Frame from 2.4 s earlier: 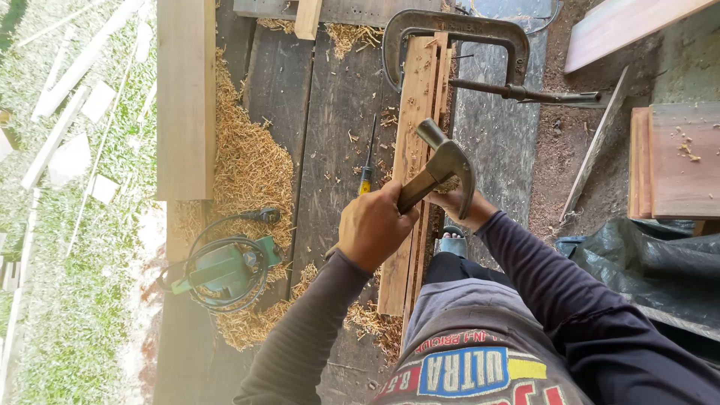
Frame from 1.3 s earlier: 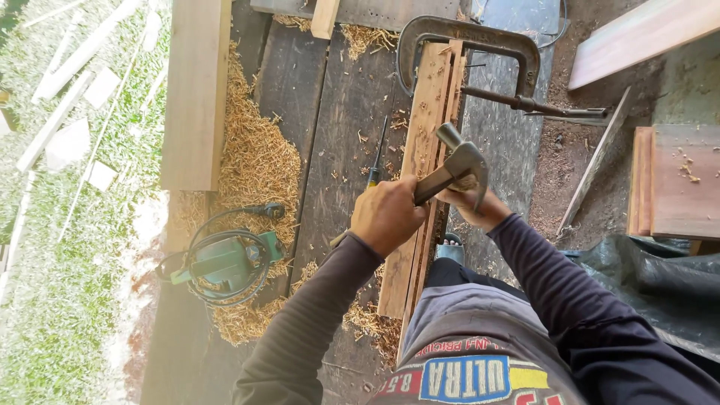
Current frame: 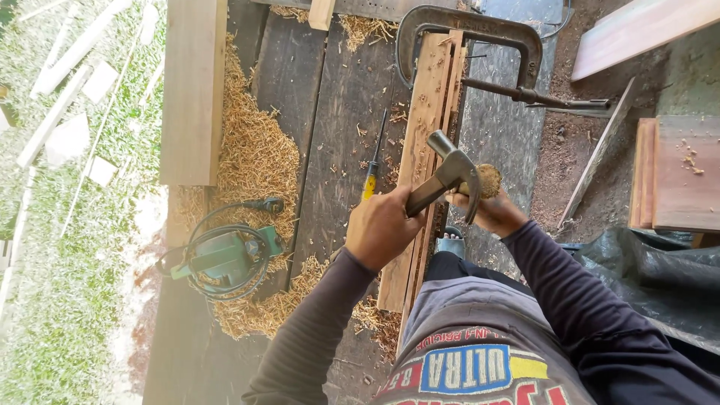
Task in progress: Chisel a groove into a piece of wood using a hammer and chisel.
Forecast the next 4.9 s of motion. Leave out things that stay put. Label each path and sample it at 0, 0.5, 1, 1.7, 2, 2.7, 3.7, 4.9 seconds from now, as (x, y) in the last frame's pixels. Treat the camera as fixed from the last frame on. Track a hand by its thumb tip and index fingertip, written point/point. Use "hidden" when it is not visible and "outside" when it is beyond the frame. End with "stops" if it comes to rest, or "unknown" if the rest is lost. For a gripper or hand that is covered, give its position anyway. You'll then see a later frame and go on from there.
claw hammer: (428, 192) (428, 202) (428, 208) (430, 205) (427, 208) (429, 214) (433, 207) (436, 209)
wooden-handled chisel: (481, 183) (480, 191) (473, 195) (461, 201) (482, 194) (461, 212) (463, 207) hidden
left hand: (423, 212)/(412, 204) (422, 222)/(409, 218) (420, 227)/(408, 221) (425, 220)/(410, 217) (420, 228)/(405, 223) (420, 233)/(408, 227) (427, 228)/(412, 222) (433, 229)/(419, 224)
right hand: (452, 200)/(452, 200) (447, 207)/(448, 190) (433, 207)/(434, 191) (427, 205)/(430, 197) (450, 212)/(451, 200) (429, 220)/(431, 205) (429, 211)/(432, 203) (440, 208)/(440, 196)

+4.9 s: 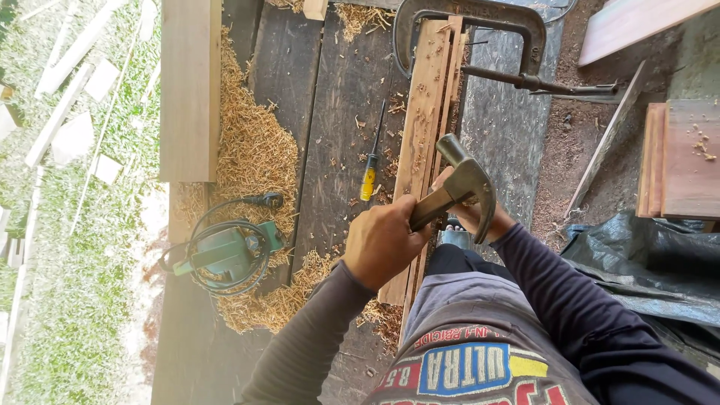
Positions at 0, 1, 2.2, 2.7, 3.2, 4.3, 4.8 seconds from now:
claw hammer: (433, 204) (421, 193) (403, 206) (365, 294) (378, 325) (403, 314) (396, 337)
wooden-handled chisel: hidden (474, 179) (470, 175) (441, 157) (444, 145) (462, 146) (505, 102)
left hand: (430, 224)/(416, 219) (410, 215)/(400, 208) (399, 232)/(388, 231) (378, 317)/(369, 322) (391, 347)/(381, 350) (422, 332)/(414, 334) (413, 354)/(407, 359)
right hand: (438, 202)/(438, 190) (443, 196)/(450, 189) (445, 191)/(449, 182) (426, 174)/(430, 167) (425, 165)/(431, 160) (446, 170)/(445, 162) (482, 122)/(483, 111)

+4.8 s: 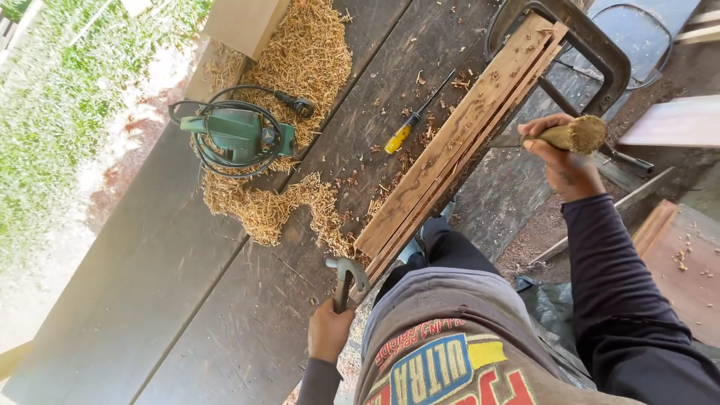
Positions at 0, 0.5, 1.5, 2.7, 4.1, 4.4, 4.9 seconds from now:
claw hammer: (342, 289) (316, 287) (277, 303) (329, 233) (314, 263) (299, 287) (298, 316)
wooden-handled chisel: (562, 136) (567, 151) (614, 62) (593, 70) (470, 165) (442, 210) (421, 284)
left hand: (350, 309)/(341, 311) (328, 302)/(325, 309) (299, 293)/(300, 306) (347, 242)/(344, 251) (327, 274)/(323, 279) (314, 298)/(310, 306) (311, 325)/(306, 335)
right hand: (530, 143)/(539, 133) (537, 156)/(545, 150) (596, 66)/(601, 54) (573, 76)/(580, 64) (453, 166)/(467, 143) (427, 210)/(442, 195) (407, 270)/(415, 262)

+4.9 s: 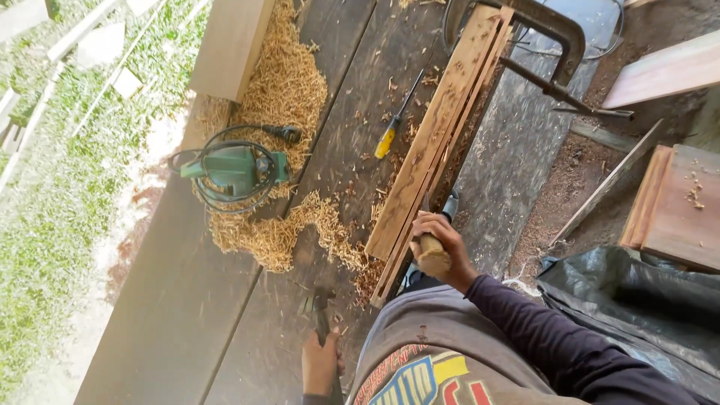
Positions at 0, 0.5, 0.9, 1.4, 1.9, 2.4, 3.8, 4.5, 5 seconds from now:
claw hammer: (321, 322) (319, 327) (321, 324) (327, 300) (343, 268) (340, 257) (334, 239) (336, 236) (329, 234)
wooden-handled chisel: (430, 252) (476, 174) (446, 151) (521, 110) (510, 89) (508, 107) (501, 118) (494, 114) (495, 110)
left hand: (335, 327)/(333, 339) (332, 336)/(328, 349) (334, 335)/(330, 347) (343, 306)/(340, 320) (358, 273)/(356, 285) (355, 263)/(355, 274) (346, 245)/(343, 257) (348, 243)/(344, 254) (340, 240)/(332, 242)
right hand: (413, 243)/(418, 232) (463, 180)/(469, 172) (430, 165)/(444, 154) (495, 113)/(508, 110) (488, 101)/(495, 91) (491, 119)/(490, 106) (482, 128)/(481, 117) (473, 125)/(474, 114) (469, 118)/(473, 111)

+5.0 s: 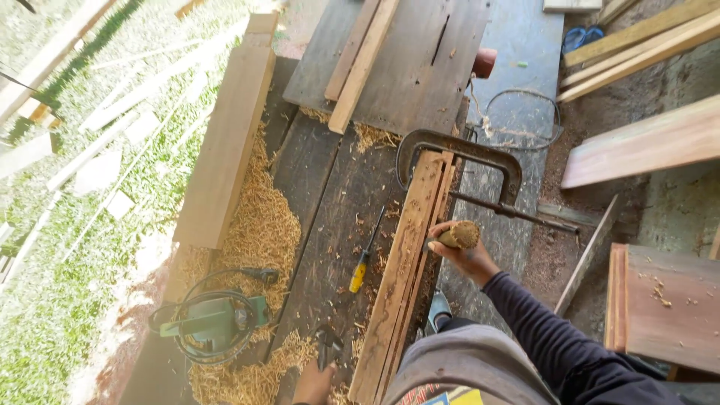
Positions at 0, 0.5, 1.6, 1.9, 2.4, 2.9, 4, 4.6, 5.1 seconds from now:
wooden-handled chisel: (454, 236) (457, 242) (469, 233) (469, 230) (467, 225) stops
right hand: (433, 245)/(435, 237) (439, 252)/(439, 244) (453, 242)/(452, 232) (453, 240)/(451, 230) (449, 234)/(449, 224) stops

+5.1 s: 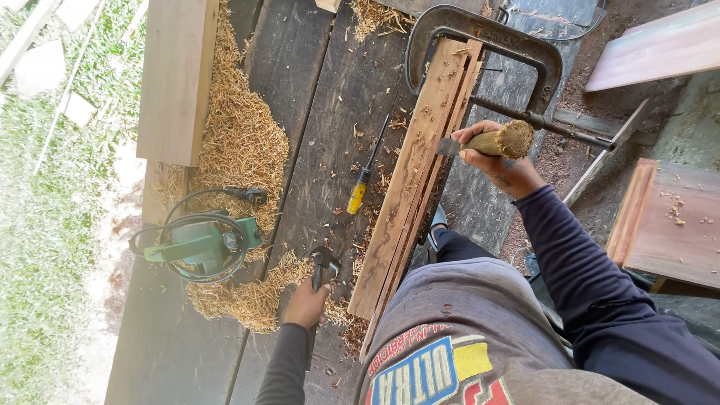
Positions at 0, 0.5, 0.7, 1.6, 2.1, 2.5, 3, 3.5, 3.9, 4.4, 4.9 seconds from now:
claw hammer: (317, 277) (317, 276) (317, 276) (317, 276) (318, 276) (317, 276) (319, 277) (327, 265) (386, 181) (445, 144) (445, 137)
wooden-handled chisel: (488, 143) (488, 144) (488, 144) (486, 142) (488, 141) (488, 141) (487, 140) (476, 130) (466, 125) (466, 138) (462, 135)
left hand: (327, 287)/(323, 287) (327, 287)/(323, 288) (327, 286)/(323, 288) (327, 286)/(324, 288) (328, 286)/(323, 289) (329, 286)/(325, 289) (329, 287)/(325, 290) (335, 276)/(328, 281) (393, 198)/(384, 183) (428, 163)/(416, 156) (429, 158)/(417, 149)
right hand: (465, 155)/(464, 143) (464, 157)/(464, 144) (464, 156)/(464, 143) (462, 155)/(463, 143) (463, 154)/(465, 142) (463, 154)/(464, 142) (463, 154)/(464, 142) (450, 144)/(454, 134) (440, 144)/(443, 134) (435, 143)/(442, 143) (434, 143)/(440, 140)

